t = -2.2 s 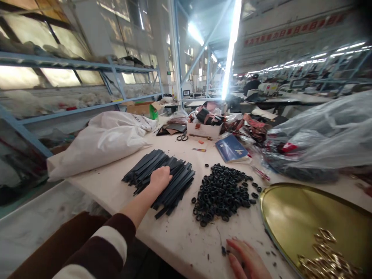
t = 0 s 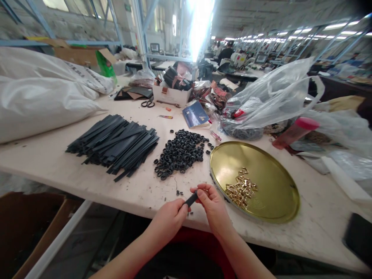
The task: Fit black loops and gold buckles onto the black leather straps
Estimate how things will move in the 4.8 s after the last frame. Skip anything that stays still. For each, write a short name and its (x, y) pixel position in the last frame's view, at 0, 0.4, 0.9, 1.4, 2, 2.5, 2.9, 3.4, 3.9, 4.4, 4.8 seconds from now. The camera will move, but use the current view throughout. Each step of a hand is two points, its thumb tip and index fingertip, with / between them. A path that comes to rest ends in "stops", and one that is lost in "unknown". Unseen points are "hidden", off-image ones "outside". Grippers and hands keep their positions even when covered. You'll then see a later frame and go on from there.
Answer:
black leather strap: (191, 200) (191, 191) (187, 188) (183, 196) (189, 191) (184, 196) (182, 203) (187, 206) (189, 209) (189, 212) (188, 219)
gold buckle: hidden hidden hidden hidden (201, 191) (189, 201) (186, 200) (183, 211) (183, 213) (182, 212) (182, 218)
left hand: (186, 205)/(189, 216) (190, 195)/(189, 193) (188, 191)/(187, 195) (183, 199)/(181, 206) (192, 197)/(192, 199) (188, 202)/(186, 208) (182, 206)/(185, 215) (185, 211)/(184, 219) (187, 214)/(186, 221) (184, 215)/(182, 225) (185, 222)/(180, 232)
right hand: (199, 189)/(199, 188) (201, 202)/(204, 183) (232, 171)/(228, 166) (227, 179)/(226, 180) (200, 191)/(203, 193) (188, 203)/(188, 190) (188, 197)/(187, 194) (189, 202)/(186, 208) (192, 203)/(191, 211) (187, 214)/(189, 213) (187, 219)/(189, 221)

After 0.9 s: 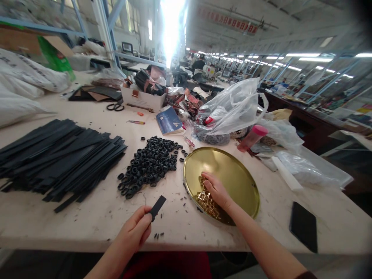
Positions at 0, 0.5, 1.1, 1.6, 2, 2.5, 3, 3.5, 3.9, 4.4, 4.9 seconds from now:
black leather strap: (156, 208) (149, 220) (155, 214) (151, 221) (146, 232) (153, 235) (154, 238) (156, 240) (154, 251) (156, 241) (155, 229)
gold buckle: hidden hidden (170, 212) (156, 225) (151, 227) (147, 243) (147, 245) (147, 243) (146, 251) (148, 243) (148, 237)
left hand: (155, 213)/(156, 217) (149, 225)/(148, 233) (158, 222)/(159, 224) (156, 227)/(153, 235) (146, 237)/(150, 246) (149, 243)/(148, 252) (151, 246)/(150, 256) (150, 247)/(146, 260) (149, 257)/(143, 273) (147, 251)/(142, 267) (148, 239)/(145, 252)
right hand: (204, 180)/(200, 174) (199, 191)/(198, 191) (168, 212)/(172, 213) (154, 230)/(157, 211) (154, 223)/(154, 218) (154, 229)/(152, 237) (159, 230)/(158, 239) (153, 244)/(156, 242) (152, 252)/(155, 253) (154, 244)/(156, 248) (156, 223)/(157, 238)

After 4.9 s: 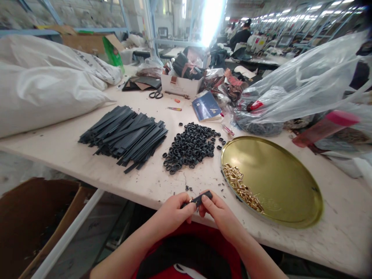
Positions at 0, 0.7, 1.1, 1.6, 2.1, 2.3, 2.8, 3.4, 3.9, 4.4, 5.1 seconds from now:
black leather strap: (200, 199) (199, 207) (199, 207) (197, 206) (183, 187) (179, 184) (191, 198) (196, 204) (196, 210) (197, 214) (197, 213)
gold buckle: (194, 204) (191, 211) (193, 214) (190, 208) hidden hidden hidden (192, 207) (198, 203) (213, 216) (213, 222)
small black loop: hidden hidden hidden hidden (194, 168) (189, 169) (198, 197) (197, 205) hidden hidden hidden
left hand: (195, 206)/(192, 214) (194, 214)/(190, 225) (195, 214)/(190, 224) (192, 212)/(186, 221) (184, 190)/(183, 194) (181, 184)/(179, 190) (192, 202)/(188, 210) (189, 207)/(192, 201) (194, 209)/(190, 210) (199, 220)/(199, 215) (201, 226)/(202, 207)
right hand: (202, 195)/(201, 207) (191, 219)/(194, 213) (194, 219)/(195, 213) (194, 209)/(196, 211) (195, 171)/(192, 171) (191, 170)/(190, 172) (198, 195)/(197, 193) (206, 198)/(197, 202) (198, 201)/(198, 211) (202, 210)/(200, 212) (202, 215)/(194, 210)

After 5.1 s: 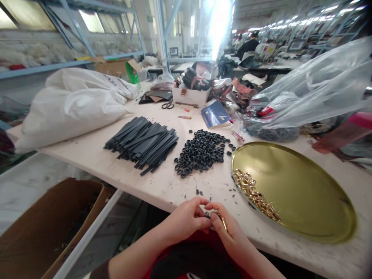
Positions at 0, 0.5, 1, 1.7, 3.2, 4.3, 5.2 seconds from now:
black leather strap: (208, 215) (200, 202) (191, 195) (191, 200) (186, 194) stops
black leather strap: hidden hidden hidden hidden (194, 190) (213, 198) (212, 185)
gold buckle: (223, 222) (219, 208) (214, 203) hidden (214, 192) stops
small black loop: hidden hidden hidden hidden (226, 151) (209, 199) hidden
left hand: (211, 225)/(213, 209) (202, 212)/(207, 198) (193, 188)/(196, 180) (160, 146)/(157, 147) (200, 179)/(206, 181) (206, 199)/(208, 203) (214, 190)/(214, 195)
right hand: (213, 215)/(205, 211) (207, 200)/(200, 198) (204, 195)/(200, 195) (215, 187)/(214, 187) (228, 151)/(227, 151) (212, 200)/(211, 196) (231, 180)/(234, 185)

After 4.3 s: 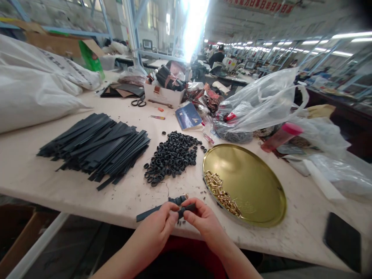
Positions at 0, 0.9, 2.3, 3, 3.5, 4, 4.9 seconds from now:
black leather strap: (185, 210) (184, 195) (176, 205) (184, 223) (184, 221) (181, 220) (174, 188)
gold buckle: hidden (202, 187) (182, 214) (178, 229) (176, 227) (175, 222) hidden
left hand: (177, 214)/(180, 215) (185, 201)/(186, 206) (177, 215)/(178, 221) (180, 231)/(178, 239) (179, 227)/(179, 237) (181, 229)/(173, 234) (172, 191)/(174, 191)
right hand: (183, 213)/(183, 207) (202, 188)/(204, 191) (184, 215)/(182, 208) (184, 222)/(183, 230) (186, 218)/(184, 225) (178, 220)/(184, 221) (186, 163)/(185, 163)

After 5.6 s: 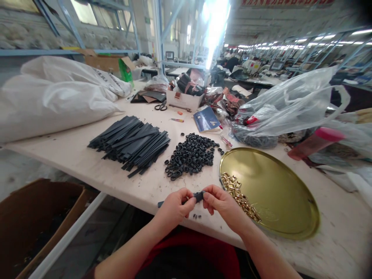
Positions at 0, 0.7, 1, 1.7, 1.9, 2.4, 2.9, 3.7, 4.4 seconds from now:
black leather strap: (197, 198) (200, 206) (198, 212) (194, 206) (197, 213) (199, 226) (198, 225) (193, 216) (199, 229)
small black loop: (202, 196) (200, 206) hidden hidden hidden hidden hidden hidden hidden
left hand: (195, 199)/(193, 204) (194, 207)/(193, 200) (195, 209)/(192, 208) (199, 208)/(197, 205) (202, 215)/(201, 211) (203, 230)/(202, 220) (200, 231)/(202, 217) (186, 220)/(187, 219) (197, 230)/(190, 243)
right hand: (203, 193)/(203, 197) (208, 198)/(201, 208) (200, 207)/(198, 213) (197, 200)/(200, 204) (200, 206)/(202, 210) (202, 222)/(204, 222) (201, 226)/(200, 222) (202, 214)/(201, 214) (205, 227)/(200, 224)

